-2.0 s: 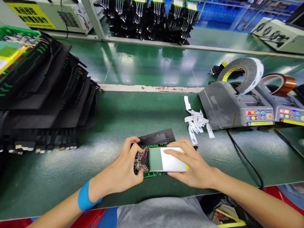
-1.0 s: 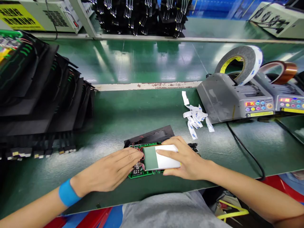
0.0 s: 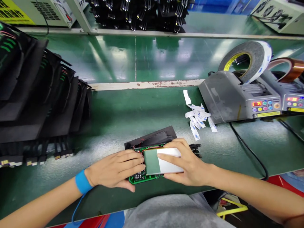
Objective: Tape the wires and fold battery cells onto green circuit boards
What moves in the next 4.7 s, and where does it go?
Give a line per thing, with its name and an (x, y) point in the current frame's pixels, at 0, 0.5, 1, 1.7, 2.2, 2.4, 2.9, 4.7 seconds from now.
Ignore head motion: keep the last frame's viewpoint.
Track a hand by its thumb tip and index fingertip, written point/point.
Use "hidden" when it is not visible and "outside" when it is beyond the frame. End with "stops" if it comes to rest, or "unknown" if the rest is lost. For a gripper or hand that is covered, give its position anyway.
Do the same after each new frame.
left hand: (135, 193)/(144, 167) (140, 186)/(137, 176) (139, 185)/(140, 175) (144, 168)/(135, 144) (139, 160)/(133, 139) (137, 151)/(138, 136) (137, 156)/(145, 154) (147, 173)/(144, 152)
right hand: (165, 174)/(160, 156) (160, 171)/(154, 155) (160, 174)/(152, 157) (163, 180)/(153, 157) (139, 147)/(137, 146) (139, 147)/(139, 148) (153, 147)/(149, 150) (271, 122)/(270, 126)

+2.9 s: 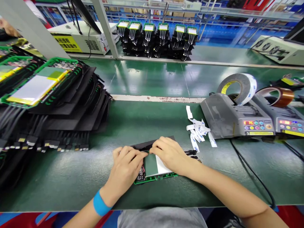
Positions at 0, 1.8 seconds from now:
left hand: (141, 156)/(147, 155) (147, 175)/(147, 154)
right hand: (155, 150)/(151, 153) (260, 139)/(260, 143)

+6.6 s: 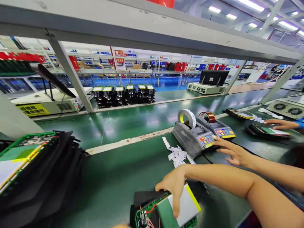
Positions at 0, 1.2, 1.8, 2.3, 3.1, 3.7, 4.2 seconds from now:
green circuit board housing: (159, 217) (163, 222) (165, 219) (165, 219) (164, 225) (167, 215) (164, 216)
silver battery cell with yellow edges: (180, 208) outside outside stops
right hand: (177, 217)/(160, 201) (184, 210)/(185, 218) (185, 214)/(186, 221) (185, 215)/(186, 220) (187, 218)/(187, 223) (186, 211)/(184, 214) outside/(187, 222)

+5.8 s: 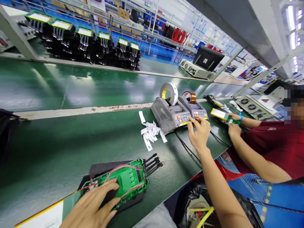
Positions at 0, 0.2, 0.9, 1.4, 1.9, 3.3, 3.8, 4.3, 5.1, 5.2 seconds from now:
green circuit board housing: hidden (119, 187) (117, 188) (116, 189) (114, 191) (120, 187) stops
double-sided tape strip with white backing: hidden hidden (131, 199) (126, 192) (124, 186) (125, 182) stops
right hand: (189, 123)/(189, 118) (193, 127)/(192, 125) (131, 208)/(133, 198) (127, 195)/(122, 185) (123, 201)/(114, 185) (144, 177)/(149, 172) (144, 181)/(150, 178) (143, 179)/(151, 175) (147, 180)/(145, 181) (149, 183)/(145, 186)

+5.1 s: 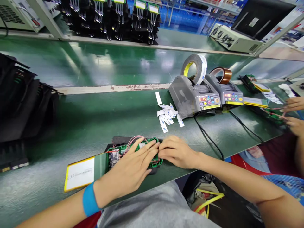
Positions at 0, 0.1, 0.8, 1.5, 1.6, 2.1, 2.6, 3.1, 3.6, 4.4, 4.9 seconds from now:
double-sided tape strip with white backing: (143, 148) (143, 148) (143, 148) (143, 148) (143, 148) (143, 148) (143, 148) (143, 148) (139, 162) (135, 147) (140, 135)
left hand: (153, 168)/(160, 150) (153, 168)/(159, 152) (147, 174)/(154, 161) (138, 172)/(144, 157) (137, 171)/(144, 158) (136, 171)/(140, 160) (135, 173)/(137, 157) (135, 172)/(138, 156) (133, 172)/(138, 162) (130, 170)/(141, 165) (134, 174)/(141, 168)
right hand: (161, 157)/(159, 157) (162, 159)/(159, 161) (162, 165)/(159, 161) (146, 152)/(146, 151) (143, 149)/(143, 150) (136, 152)/(141, 150) (137, 152)/(142, 150) (138, 153)/(143, 152) (139, 160)/(139, 161) (142, 141)/(142, 144) (149, 125)/(151, 125)

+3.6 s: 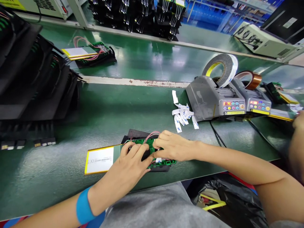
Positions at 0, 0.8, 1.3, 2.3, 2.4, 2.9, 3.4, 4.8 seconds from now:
double-sided tape strip with white backing: (159, 156) (157, 141) (167, 130) hidden hidden hidden hidden hidden
left hand: (148, 165)/(153, 157) (145, 163)/(155, 160) (150, 168)/(157, 163) (138, 147)/(153, 145) (141, 146)/(153, 144) (144, 142)/(157, 140) (141, 144)/(156, 140) (98, 170)/(107, 142)
right hand: (156, 155)/(154, 155) (160, 137)/(160, 140) (173, 122)/(174, 122) (169, 139)/(164, 136) (169, 139)/(164, 136) (170, 139)/(165, 137) (165, 147)/(160, 140) (153, 164)/(153, 145)

